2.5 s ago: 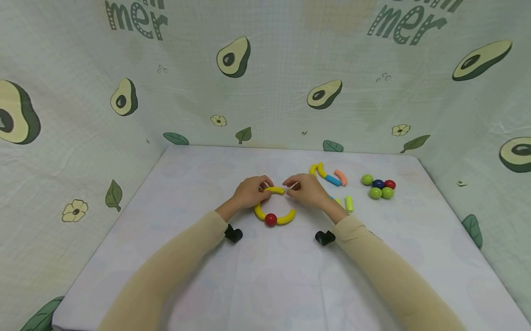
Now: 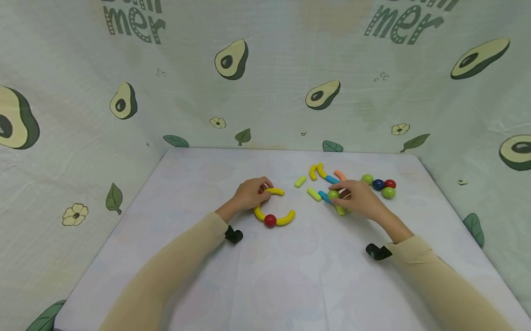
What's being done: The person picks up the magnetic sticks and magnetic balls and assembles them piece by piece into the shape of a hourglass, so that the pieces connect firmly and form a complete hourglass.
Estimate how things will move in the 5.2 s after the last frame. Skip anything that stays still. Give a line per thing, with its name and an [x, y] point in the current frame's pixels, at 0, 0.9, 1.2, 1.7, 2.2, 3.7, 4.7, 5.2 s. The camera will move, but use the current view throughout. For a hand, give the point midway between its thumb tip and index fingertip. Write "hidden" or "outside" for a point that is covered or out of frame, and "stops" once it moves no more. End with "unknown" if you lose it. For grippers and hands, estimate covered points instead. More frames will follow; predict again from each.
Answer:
green magnetic ball: [334, 195] [287, 195] stops
right hand: [335, 197] [288, 197] [287, 195] [289, 193] [296, 208] [294, 216] [295, 203] [295, 200]

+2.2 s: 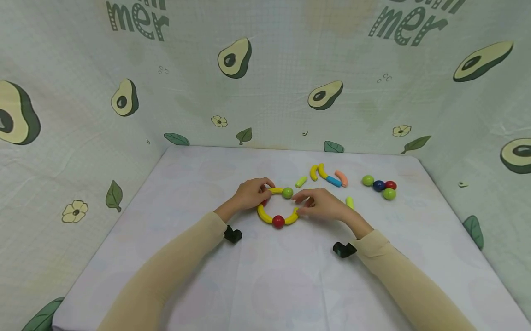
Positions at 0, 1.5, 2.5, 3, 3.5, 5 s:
left hand: [273, 192] [273, 192] [273, 192] [273, 193] [274, 193] [272, 209]

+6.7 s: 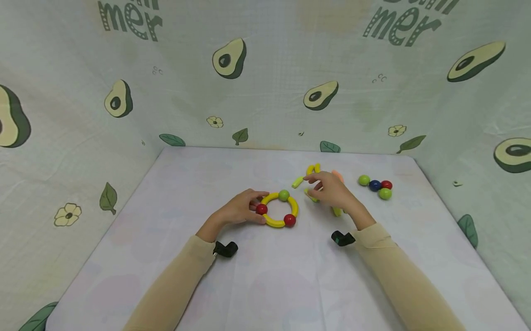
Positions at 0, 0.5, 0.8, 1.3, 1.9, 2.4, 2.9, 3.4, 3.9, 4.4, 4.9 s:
green magnetic ball: [284, 196] [284, 196] [284, 196] [284, 196] [284, 196] [281, 195] [277, 195] [273, 194] stops
short lime magnetic stick: [314, 197] [309, 193] [304, 192] [295, 185] [286, 184] [283, 183] [278, 183] [273, 183] stops
left hand: [269, 209] [269, 209] [269, 209] [269, 209] [270, 209] [269, 209] [270, 209] [269, 210] [268, 207] [267, 186] [272, 184]
right hand: [308, 188] [311, 194] [307, 193] [297, 187] [288, 185] [286, 184] [280, 183] [275, 184] stops

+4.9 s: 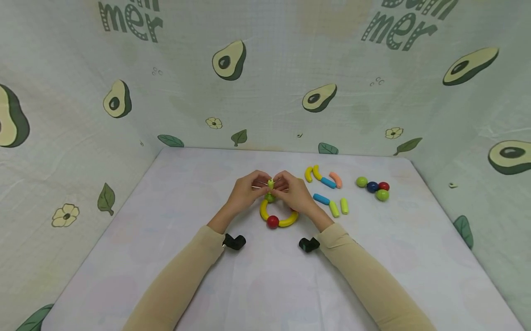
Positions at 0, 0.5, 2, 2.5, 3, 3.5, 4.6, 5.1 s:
short blue magnetic stick: [321, 199] hidden [312, 190] [300, 190] stops
right hand: [274, 187] [290, 188] [313, 191] [302, 193] [299, 195] [299, 191] [301, 191] [326, 195]

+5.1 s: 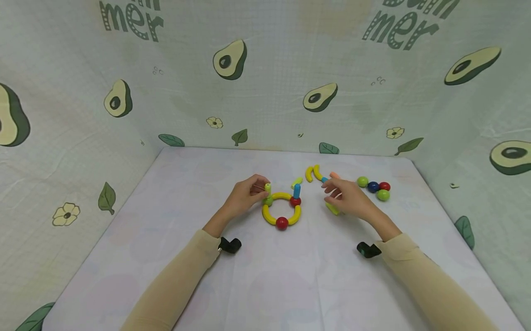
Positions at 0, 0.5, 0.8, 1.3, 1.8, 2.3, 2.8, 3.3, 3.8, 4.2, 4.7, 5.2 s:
short lime magnetic stick: [333, 209] [330, 206] [326, 205] [316, 200] [295, 204] [285, 211] stops
right hand: [326, 195] [330, 207] [328, 209] [317, 203] [296, 206] [286, 213] [284, 215] [300, 210] [368, 198] [388, 196] [387, 200] [378, 198]

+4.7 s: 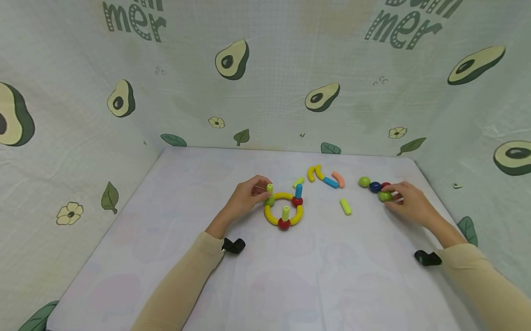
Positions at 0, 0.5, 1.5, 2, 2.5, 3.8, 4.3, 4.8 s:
green magnetic ball: [384, 196] [377, 196] [302, 179] [299, 181] [296, 182] [284, 184] stops
right hand: [390, 200] [380, 198] [305, 180] [300, 182] [297, 183] [288, 187] stops

